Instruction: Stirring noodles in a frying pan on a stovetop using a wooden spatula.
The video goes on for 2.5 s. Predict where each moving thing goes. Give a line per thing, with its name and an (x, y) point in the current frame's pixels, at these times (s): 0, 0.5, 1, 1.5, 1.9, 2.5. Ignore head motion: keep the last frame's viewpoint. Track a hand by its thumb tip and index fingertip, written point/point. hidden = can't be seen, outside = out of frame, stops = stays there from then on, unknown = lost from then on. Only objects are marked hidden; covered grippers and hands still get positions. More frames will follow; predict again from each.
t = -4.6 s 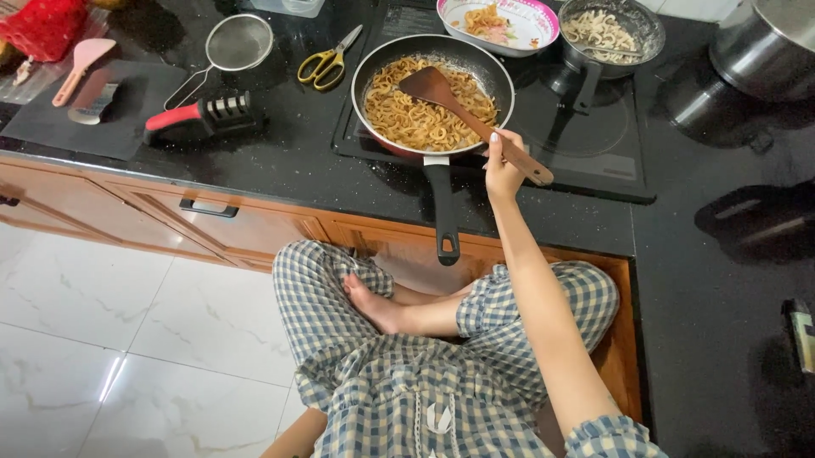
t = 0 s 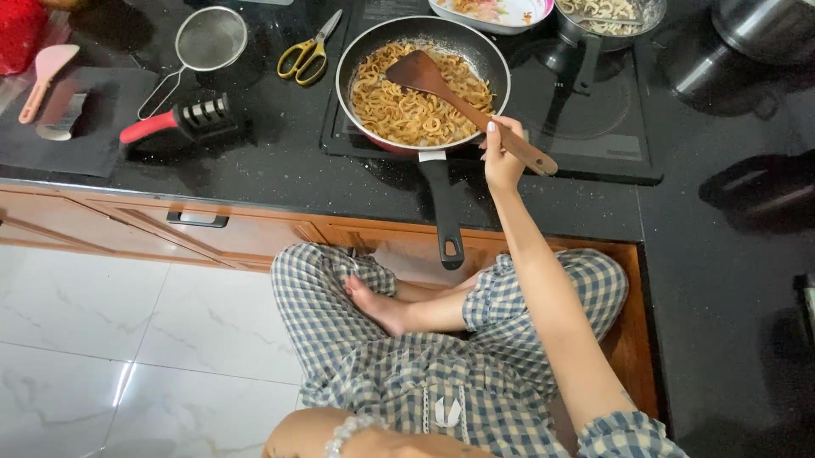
wooden spatula: (466, 109) (467, 105) (465, 106) (469, 112) (467, 120) (493, 127)
right hand: (494, 123)/(491, 121) (496, 119)/(496, 117) (489, 121)/(490, 120) (498, 128)/(496, 121) (509, 142)/(503, 131) (510, 151)/(506, 146)

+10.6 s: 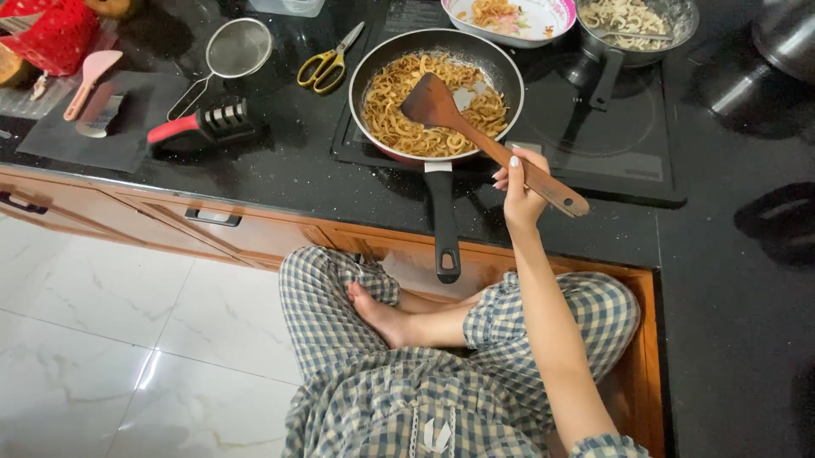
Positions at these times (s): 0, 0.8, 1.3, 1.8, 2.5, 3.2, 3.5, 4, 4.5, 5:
wooden spatula: (486, 144) (483, 148) (470, 150) (458, 149) (487, 132) (474, 139) (486, 133) (463, 144) (476, 139) (485, 137)
right hand: (518, 158)/(517, 151) (508, 160)/(509, 153) (500, 171)/(496, 161) (481, 171)/(483, 160) (496, 158)/(498, 149) (494, 162)/(487, 157) (498, 156)/(496, 146) (485, 162)/(480, 158) (494, 159)/(490, 149) (502, 158)/(498, 150)

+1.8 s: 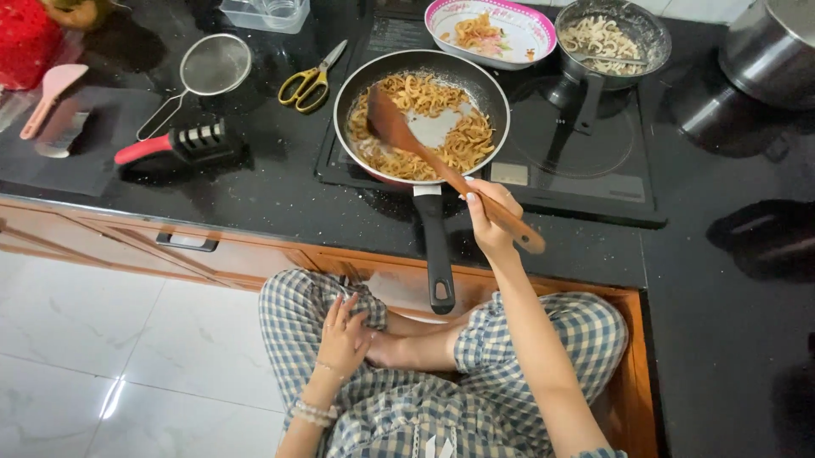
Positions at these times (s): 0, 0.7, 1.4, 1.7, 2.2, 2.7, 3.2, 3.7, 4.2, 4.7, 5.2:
wooden spatula: (446, 172) (475, 154) (463, 162) (474, 156) (452, 167) (464, 161) (473, 160) (465, 161) (469, 166) (469, 158) (470, 136)
left hand: (367, 335)/(365, 312) (335, 326)/(333, 324) (331, 320)/(334, 323) (332, 320)/(334, 321) (332, 321)/(333, 321) (332, 321)/(333, 322) (331, 321)/(333, 321) (336, 320)/(337, 319) (403, 225)/(417, 239) (427, 199)/(451, 228) (420, 196)/(445, 222)
right hand: (470, 193)/(472, 183) (485, 180)/(486, 171) (484, 186)/(476, 179) (488, 180)/(485, 170) (474, 185)/(469, 180) (483, 181)/(478, 171) (491, 181)/(487, 172) (486, 180)/(480, 172) (485, 186)/(481, 179) (481, 180)/(478, 171) (478, 155)/(477, 149)

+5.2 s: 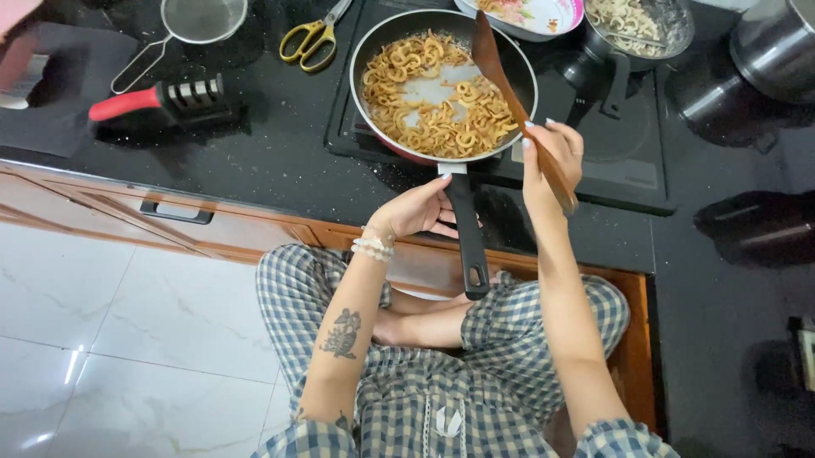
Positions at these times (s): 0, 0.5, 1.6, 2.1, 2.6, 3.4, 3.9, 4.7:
wooden spatula: (520, 113) (476, 130) (512, 155) (474, 166) (519, 112) (520, 181) (505, 148) (539, 147)
left hand: (451, 173)/(473, 201) (449, 174)/(463, 207) stops
right hand: (526, 135)/(525, 128) (496, 144)/(494, 139) (524, 166)/(521, 160) (489, 174)/(488, 163) (520, 126)/(526, 111) (531, 190)/(527, 183) (518, 162)/(516, 152) (543, 178)/(545, 167)

